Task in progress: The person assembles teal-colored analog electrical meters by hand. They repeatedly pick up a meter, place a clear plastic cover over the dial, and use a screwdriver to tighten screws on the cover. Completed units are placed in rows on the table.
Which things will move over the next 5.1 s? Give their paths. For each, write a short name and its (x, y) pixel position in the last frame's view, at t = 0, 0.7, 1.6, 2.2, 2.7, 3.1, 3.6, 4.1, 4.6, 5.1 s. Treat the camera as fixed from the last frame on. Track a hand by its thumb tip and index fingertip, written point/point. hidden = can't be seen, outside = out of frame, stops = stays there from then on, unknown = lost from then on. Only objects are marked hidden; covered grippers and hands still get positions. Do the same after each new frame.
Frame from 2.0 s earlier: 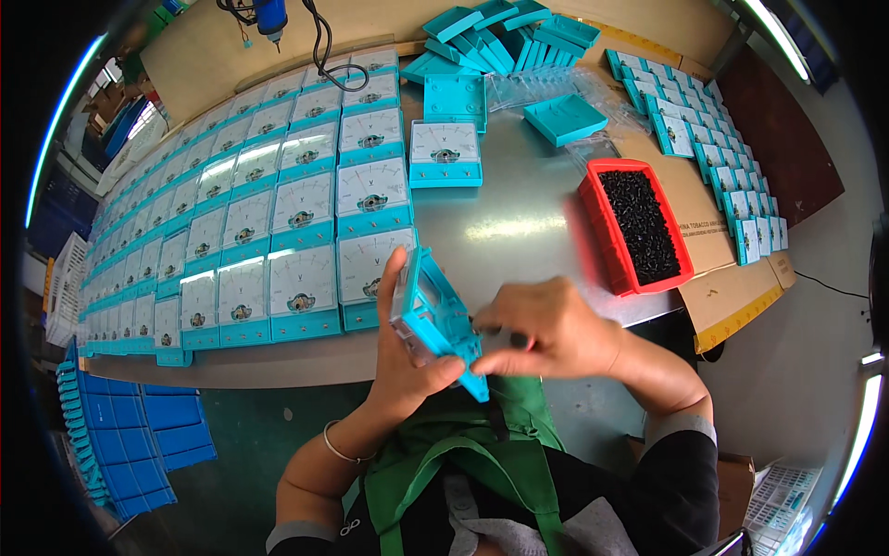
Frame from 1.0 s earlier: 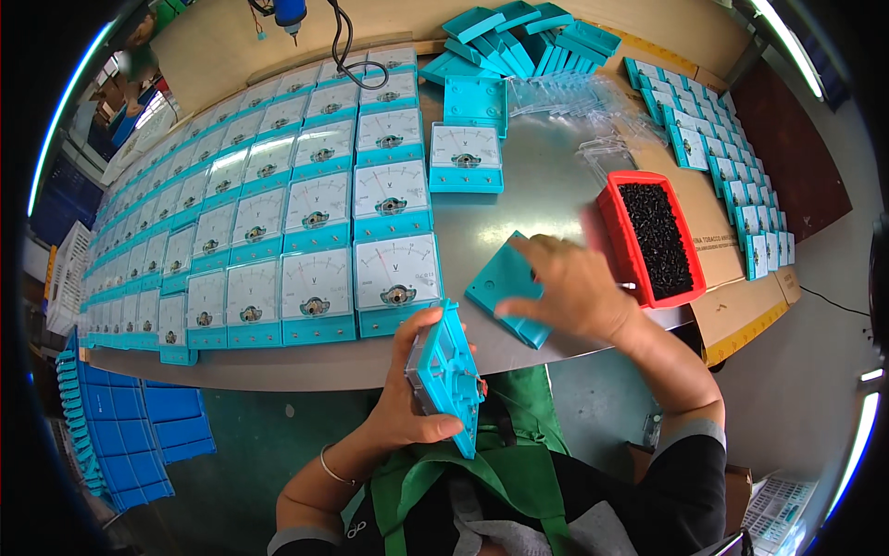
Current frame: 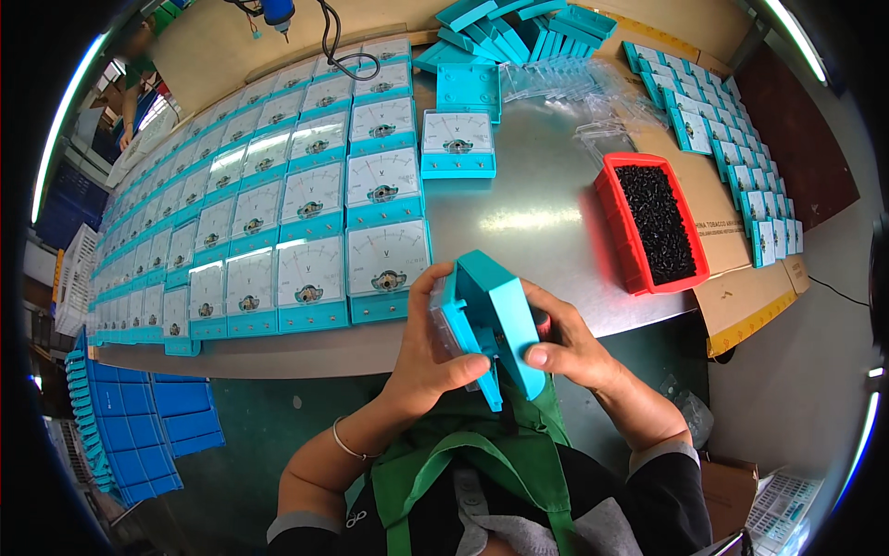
teal analog meter: (463, 334) (515, 301) (465, 201) stops
teal analog meter: (692, 131) (692, 131) (692, 131) (686, 115) (649, 91) (521, 262) (529, 310) (530, 312) (538, 319) (574, 342)
teal plastic back case: (503, 320) (554, 274) hidden hidden hidden hidden hidden hidden hidden hidden
red-handled screwdriver: hidden (586, 295) (704, 215) (725, 162) (706, 189) (652, 256) (596, 280) (583, 281) (616, 227) (663, 226)
red bin of black screws: (651, 222) (651, 222) (655, 221) (707, 212) stops
clear plastic dial cover: hidden hidden hidden hidden hidden hidden hidden hidden (556, 188) (552, 273)
left hand: (488, 364)/(448, 262) (524, 360)/(538, 281) (470, 251)/(494, 196) (464, 258)/(481, 205) (540, 230)/(542, 210) (515, 281)/(522, 261) (523, 326)/(530, 307) (526, 338)/(528, 328) (524, 355)/(529, 330) (548, 366)/(567, 338)
right hand: (524, 359)/(500, 272) (544, 305)/(545, 257) (694, 216)/(694, 209) (680, 144)/(689, 137) (680, 137)/(683, 135) (647, 245)/(624, 236) (625, 271)/(597, 251) (629, 216)/(600, 222) (577, 225)/(569, 200) (661, 218)/(660, 206)

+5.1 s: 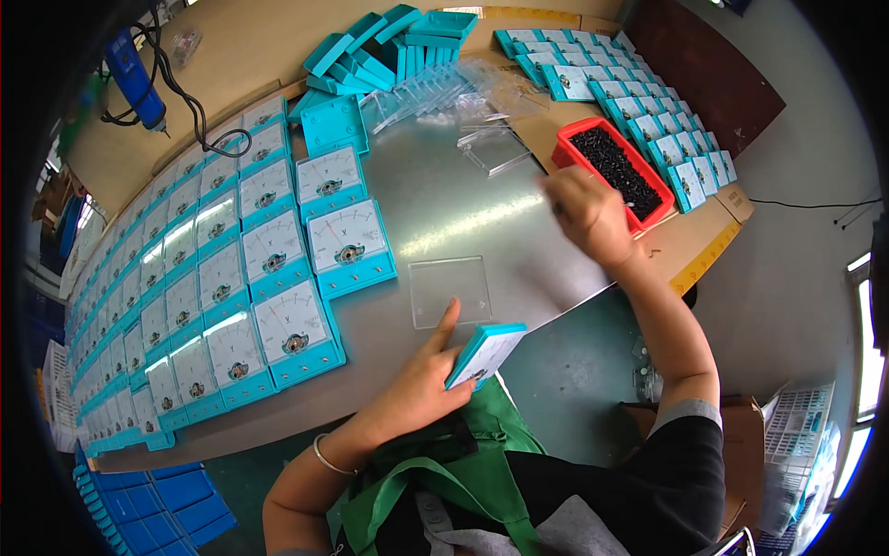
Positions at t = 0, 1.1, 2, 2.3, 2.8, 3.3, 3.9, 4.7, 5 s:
teal analog meter: (485, 356) (496, 366) stops
red-handled screwdriver: (560, 208) hidden (530, 276) (528, 274) (524, 272) stops
clear plastic dial cover: (450, 292) (475, 291) stops
left hand: (471, 384)/(483, 351) (494, 383)/(514, 345) (478, 388)/(497, 356) (477, 384)/(496, 356) (475, 382)/(487, 363) (475, 382)/(485, 366) (486, 387)/(488, 361) (472, 383)/(486, 365) (473, 377)/(482, 364)
right hand: (555, 201)/(550, 189) (627, 164)/(629, 152) (515, 290)/(511, 286) (512, 288)/(508, 282) stops

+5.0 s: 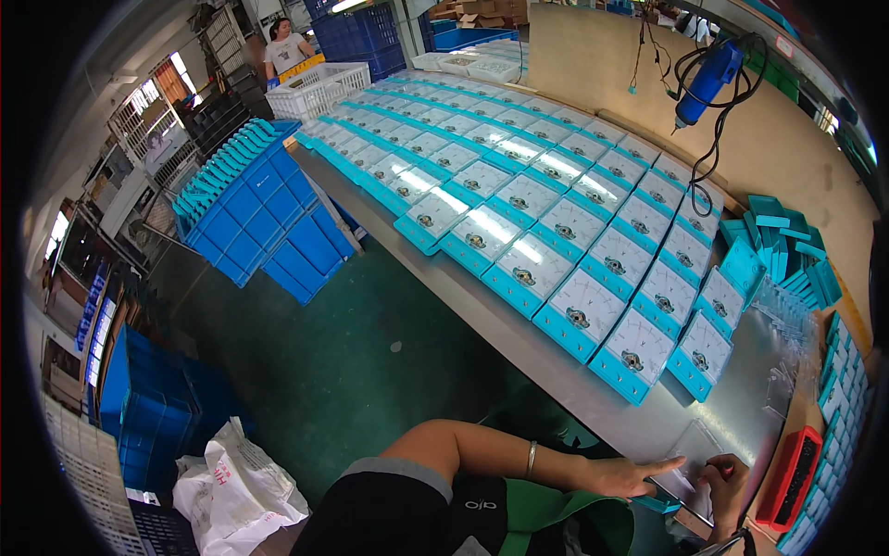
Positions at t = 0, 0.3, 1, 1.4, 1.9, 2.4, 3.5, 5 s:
teal analog meter: (657, 503) (657, 502) (651, 503) (649, 503) (648, 505) (638, 500) (652, 505) (634, 501)
red-handled screwdriver: (722, 471) (723, 471) (723, 468) (722, 470) (720, 471) (706, 479) (702, 458) (727, 479)
left hand: (631, 492)/(644, 492) (627, 497)/(637, 498) (621, 494)/(626, 494) (619, 497)/(625, 498) (625, 499)/(654, 486) (610, 497)/(636, 493) (632, 503)/(639, 493) (617, 494)/(630, 492)
right hand: (708, 470)/(709, 467) (709, 468)/(710, 465) (709, 467)/(710, 463) (708, 468)/(709, 465) (706, 469)/(708, 466) (695, 479)/(701, 470) (689, 480)/(703, 463) (738, 464)/(741, 457)

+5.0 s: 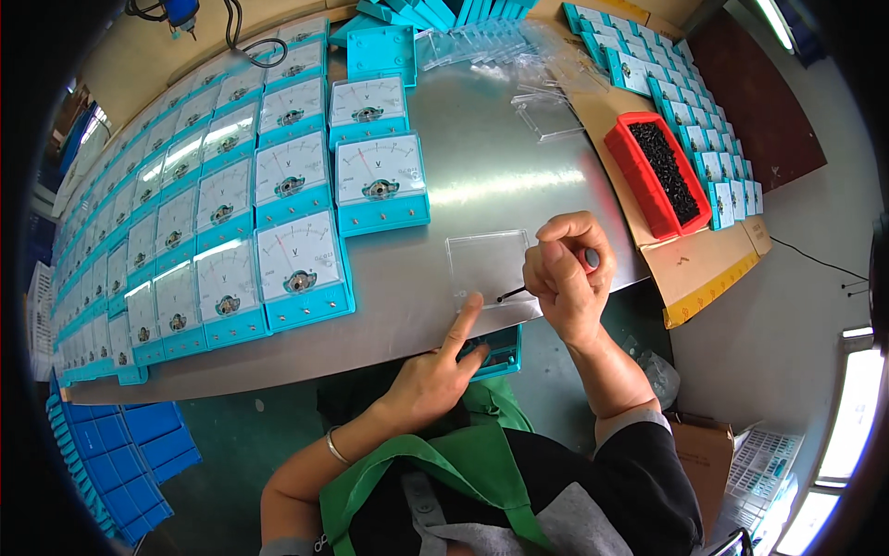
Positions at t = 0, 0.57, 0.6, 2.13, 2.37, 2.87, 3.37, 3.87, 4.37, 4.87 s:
teal analog meter: (493, 353) (496, 354) (498, 352) (433, 313) (432, 319) (437, 333) (451, 329) (441, 327) (407, 284) (401, 347)
red-handled screwdriver: (553, 275) (552, 279) (552, 279) (503, 298) (502, 305) (530, 335) (529, 327) (528, 320) (480, 343) (433, 63)
clear plastic dial cover: (489, 268) (492, 271) (492, 270) (428, 293) (428, 299) (436, 318) (452, 313) (442, 311) (387, 290) (372, 345)
left hand: (467, 367)/(478, 350) (473, 365)/(486, 345) (471, 366)/(486, 344) (363, 301)/(417, 295) (360, 306)/(421, 303) (424, 371)/(432, 323) (430, 366)/(446, 323) (427, 370)/(437, 321) (445, 340)/(352, 227) (382, 396)/(398, 268)
right hand: (551, 246)/(543, 237) (534, 267)/(528, 269) (532, 266)/(526, 269) (487, 347)/(458, 284) (487, 348)/(455, 293) (508, 309)/(481, 296) (459, 353)/(451, 347) (498, 338)/(478, 329) (446, 352)/(463, 325) (423, 67)/(436, 68)

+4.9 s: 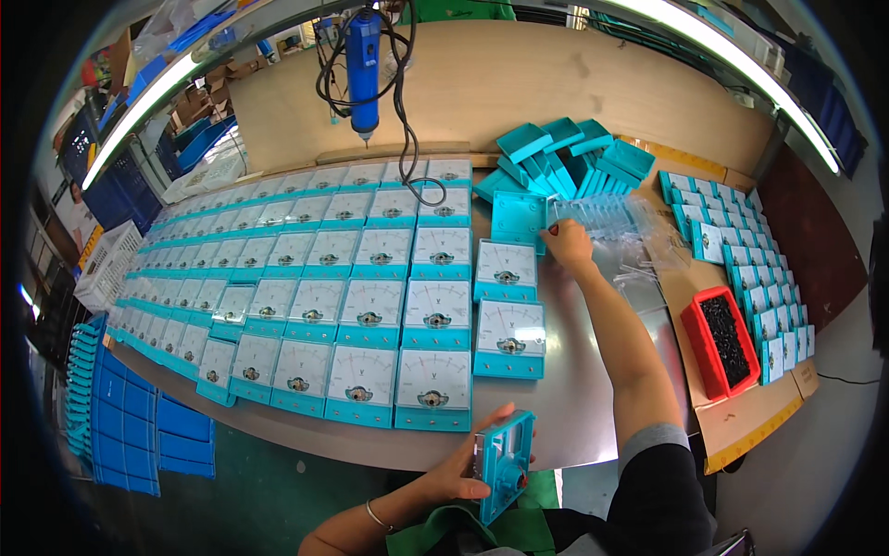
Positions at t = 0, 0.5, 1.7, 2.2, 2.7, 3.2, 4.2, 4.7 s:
teal analog meter: (504, 463) (502, 475) (496, 455) (536, 455) (526, 430) (512, 388) (510, 372) (510, 372)
teal plastic back case: (520, 220) (617, 310) (529, 444) (555, 440) hidden hidden hidden hidden
teal plastic back case: (497, 188) (497, 188) (497, 188) (497, 188) (497, 188) (497, 188) (598, 217) (669, 284)
red-handled screwdriver: (553, 229) (659, 298) hidden (602, 470) (578, 371) hidden hidden hidden
clear plastic dial cover: (482, 457) (483, 470) (481, 443) (527, 459) (527, 419) (511, 376) (510, 362) (510, 362)
stack of clear plastic covers: (597, 215) (597, 215) (597, 215) (597, 215) (597, 215) (601, 213) (625, 214) (634, 215)
left hand: (486, 493)/(511, 406) (497, 507)/(511, 415) (507, 483)/(485, 394) (545, 478)/(525, 412) (519, 474)/(545, 437) (512, 438)/(531, 396) (514, 421)/(539, 377) (512, 432)/(536, 386)
right hand: (545, 232)/(554, 234) (653, 300)/(654, 276) (542, 474)/(532, 406) (556, 491)/(578, 426) (559, 381)/(559, 355) (531, 223)/(535, 202) (622, 214)/(619, 211) (513, 210)/(511, 170)

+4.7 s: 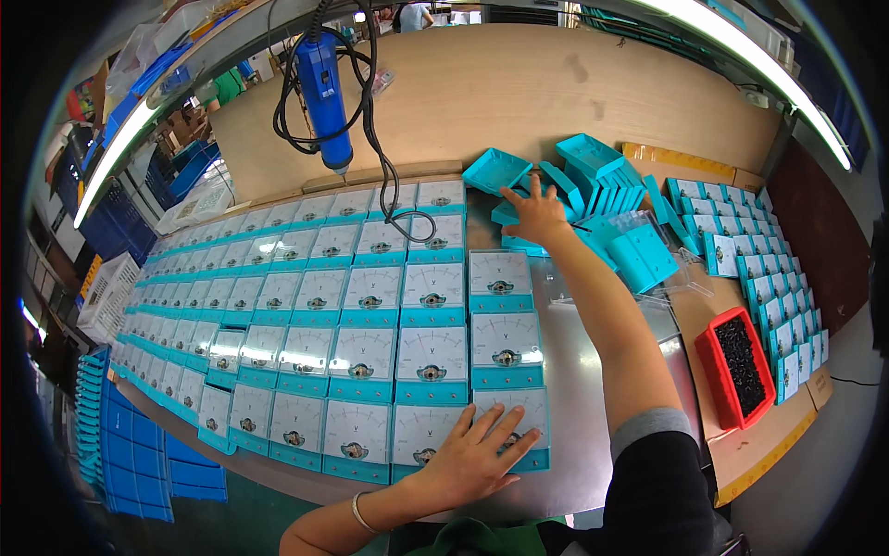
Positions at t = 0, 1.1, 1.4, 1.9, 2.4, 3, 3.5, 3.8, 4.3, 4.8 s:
teal analog meter: (506, 350) (506, 350) (506, 350) (506, 350) (504, 293) (486, 232) hidden hidden hidden hidden
teal analog meter: (510, 428) (510, 428) (510, 428) (510, 428) (515, 370) (496, 289) stops
teal analog meter: (500, 281) (500, 281) (500, 281) (500, 281) (495, 239) (483, 192) hidden hidden hidden hidden
teal plastic back case: (497, 171) (497, 171) (497, 171) (502, 220) (544, 214) (611, 406) (634, 372) stops
red-handled screwdriver: hidden hidden hidden hidden hidden (663, 430) (614, 518) hidden hidden hidden
clear plastic dial cover: (510, 417) (510, 417) (510, 417) (510, 417) (514, 360) (495, 280) stops
pile of teal back cases: (581, 192) (579, 195) (591, 194) (593, 204) stops
left hand: (513, 478)/(537, 434) (512, 478)/(534, 434) (516, 472)/(541, 429) (511, 476)/(535, 432) (514, 405)/(539, 364) (492, 324)/(508, 273) (527, 520)/(578, 493) (500, 516)/(545, 498) (495, 524)/(528, 510) (504, 535)/(541, 522)
right hand: (510, 233)/(505, 189) (539, 253)/(524, 226) (581, 271)/(566, 259) (516, 231)/(512, 229) (563, 246)/(569, 239) (629, 432)/(631, 431) (615, 526)/(608, 517) (560, 549)/(561, 549) (534, 549)/(534, 553) (570, 533)/(571, 539)

